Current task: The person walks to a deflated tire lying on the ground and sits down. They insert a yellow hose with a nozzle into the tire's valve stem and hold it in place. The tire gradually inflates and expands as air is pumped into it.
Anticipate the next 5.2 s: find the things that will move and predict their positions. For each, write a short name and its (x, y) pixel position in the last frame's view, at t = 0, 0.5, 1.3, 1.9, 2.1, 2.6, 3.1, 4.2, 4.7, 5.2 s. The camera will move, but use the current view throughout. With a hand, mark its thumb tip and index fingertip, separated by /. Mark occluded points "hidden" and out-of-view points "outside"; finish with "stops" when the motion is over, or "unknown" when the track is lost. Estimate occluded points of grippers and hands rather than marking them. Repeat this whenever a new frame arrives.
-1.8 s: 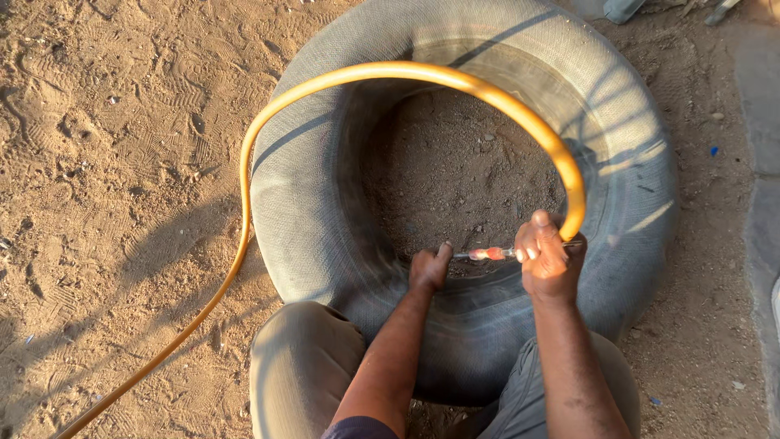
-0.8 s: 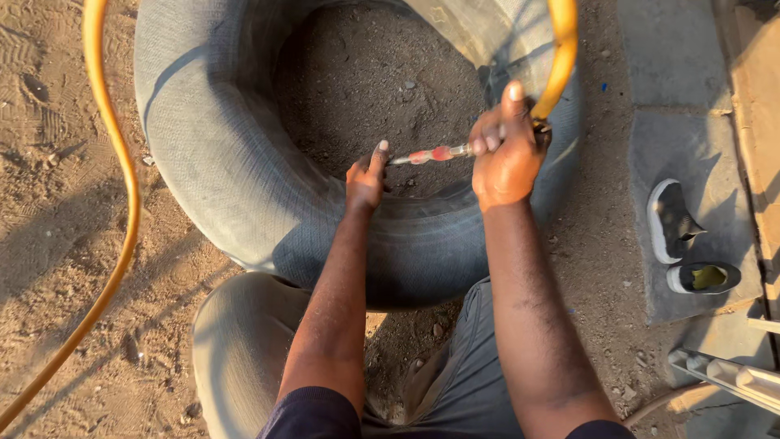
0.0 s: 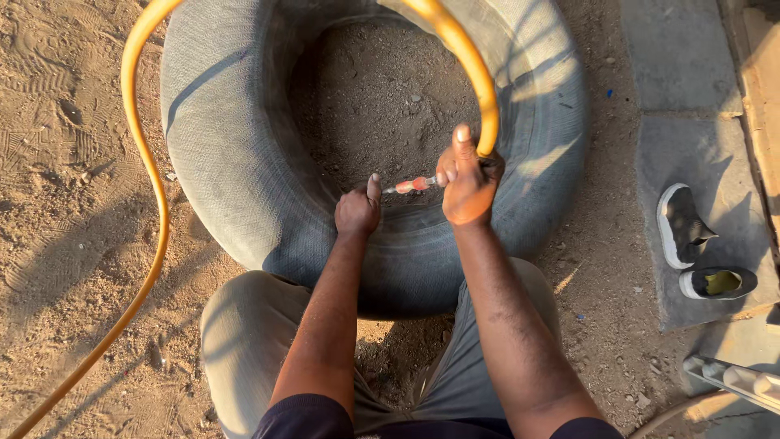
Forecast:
yellow air hose with metal nozzle: (480, 76) (462, 89) (482, 74) (477, 72) (478, 69) (471, 65) (481, 78) (508, 66) (503, 65) (490, 81)
right hand: (466, 129)/(461, 160) (449, 131)/(449, 164) (460, 120)/(461, 156) (458, 112)/(443, 150) (463, 109)/(446, 146) (450, 108)/(447, 130) (428, 140)/(421, 152) (419, 156)/(411, 171) (416, 156)/(408, 171) (410, 157)/(403, 167)

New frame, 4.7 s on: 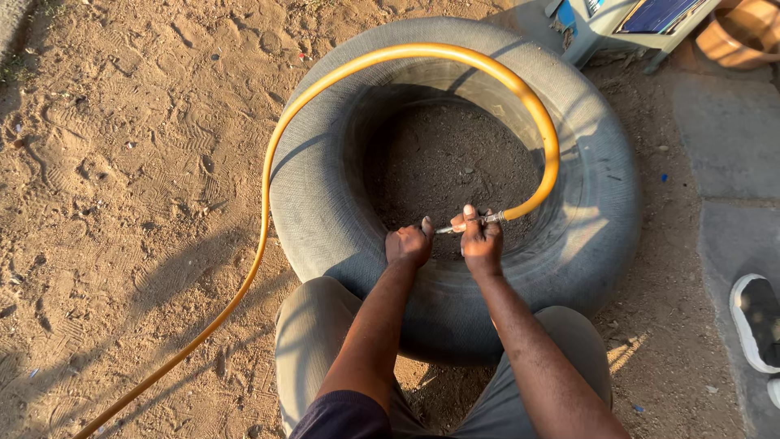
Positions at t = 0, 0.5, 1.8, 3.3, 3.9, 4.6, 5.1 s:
yellow air hose with metal nozzle: (550, 138) (538, 150) (534, 175) (523, 168) (534, 162) (539, 159) (530, 161)

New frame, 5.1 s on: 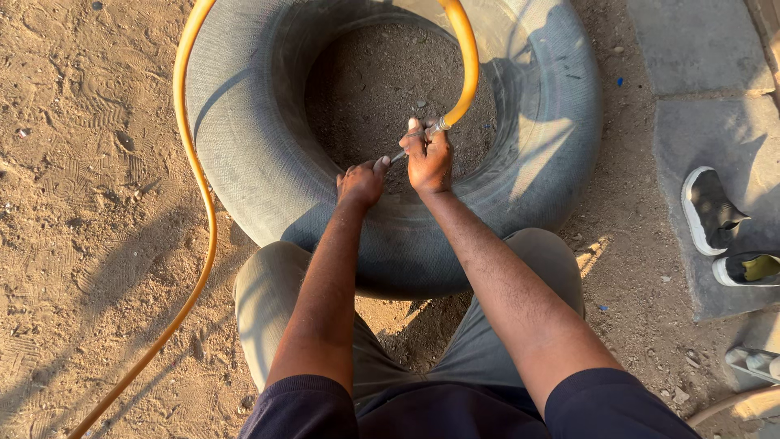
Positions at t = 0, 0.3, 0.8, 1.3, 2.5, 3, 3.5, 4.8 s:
yellow air hose with metal nozzle: (470, 56) (466, 59) (477, 56) (473, 50) (478, 41) (482, 37) (481, 36) (469, 19)
right hand: (410, 123)/(412, 132) (411, 122)/(414, 134) (414, 120)/(416, 134) (413, 114)/(415, 128) (416, 107)/(416, 118) (417, 105)/(417, 115) (418, 104)/(418, 114) (412, 94)/(417, 107)

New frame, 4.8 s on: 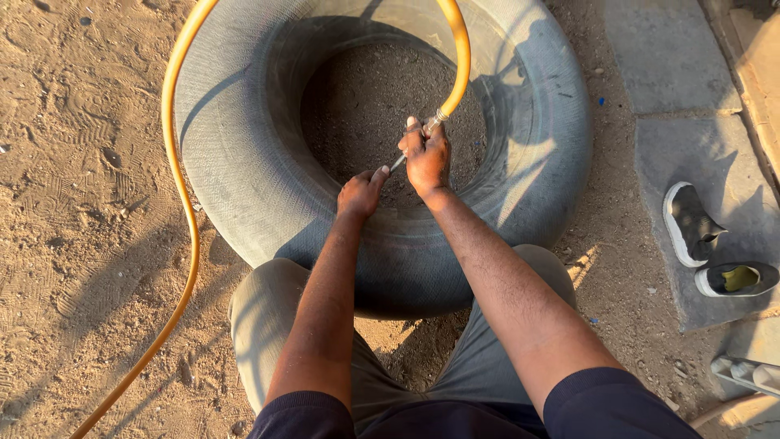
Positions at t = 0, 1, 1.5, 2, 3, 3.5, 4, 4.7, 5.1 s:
yellow air hose with metal nozzle: (463, 51) (447, 19) outside (445, 2) (465, 22) (474, 40) (476, 46) (473, 54) (477, 48)
left hand: (386, 166)/(378, 177) (377, 162)/(371, 170) (369, 158)/(365, 165) (375, 159)/(372, 166) (382, 158)/(376, 167) (387, 160)/(379, 167) (386, 158)/(379, 166) (385, 159)/(377, 168) (386, 161)/(378, 175)
right hand: (410, 119)/(414, 131) (402, 115)/(407, 125) (396, 107)/(401, 114) (402, 109)/(408, 118) (411, 113)/(414, 123) (417, 117)/(418, 129) stops

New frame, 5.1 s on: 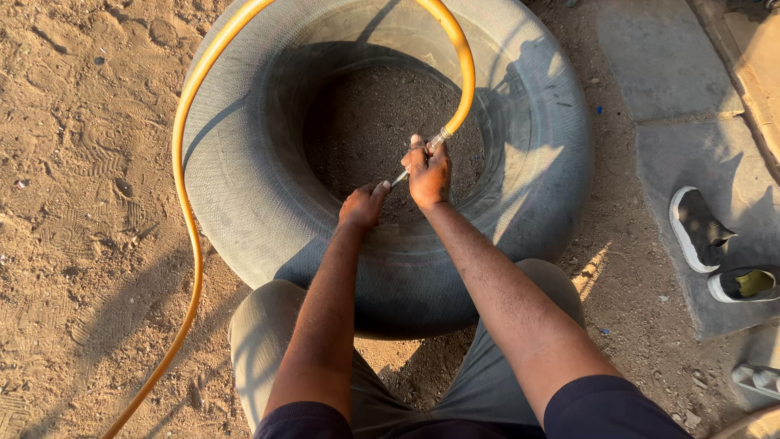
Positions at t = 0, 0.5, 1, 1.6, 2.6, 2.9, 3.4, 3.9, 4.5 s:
yellow air hose with metal nozzle: (467, 68) (466, 66) (462, 58) (462, 56) (451, 56) (456, 66) (459, 80) stops
left hand: (388, 181)/(382, 196) (385, 186)/(378, 198) (381, 187)/(377, 196) (379, 188)/(378, 204) (377, 187)/(374, 210) (379, 189)/(372, 214) stops
right hand: (415, 138)/(417, 148) (414, 142)/(417, 150) (411, 143)/(416, 152) (411, 149)/(415, 156) (405, 147)/(410, 154) (409, 151)/(413, 159) stops

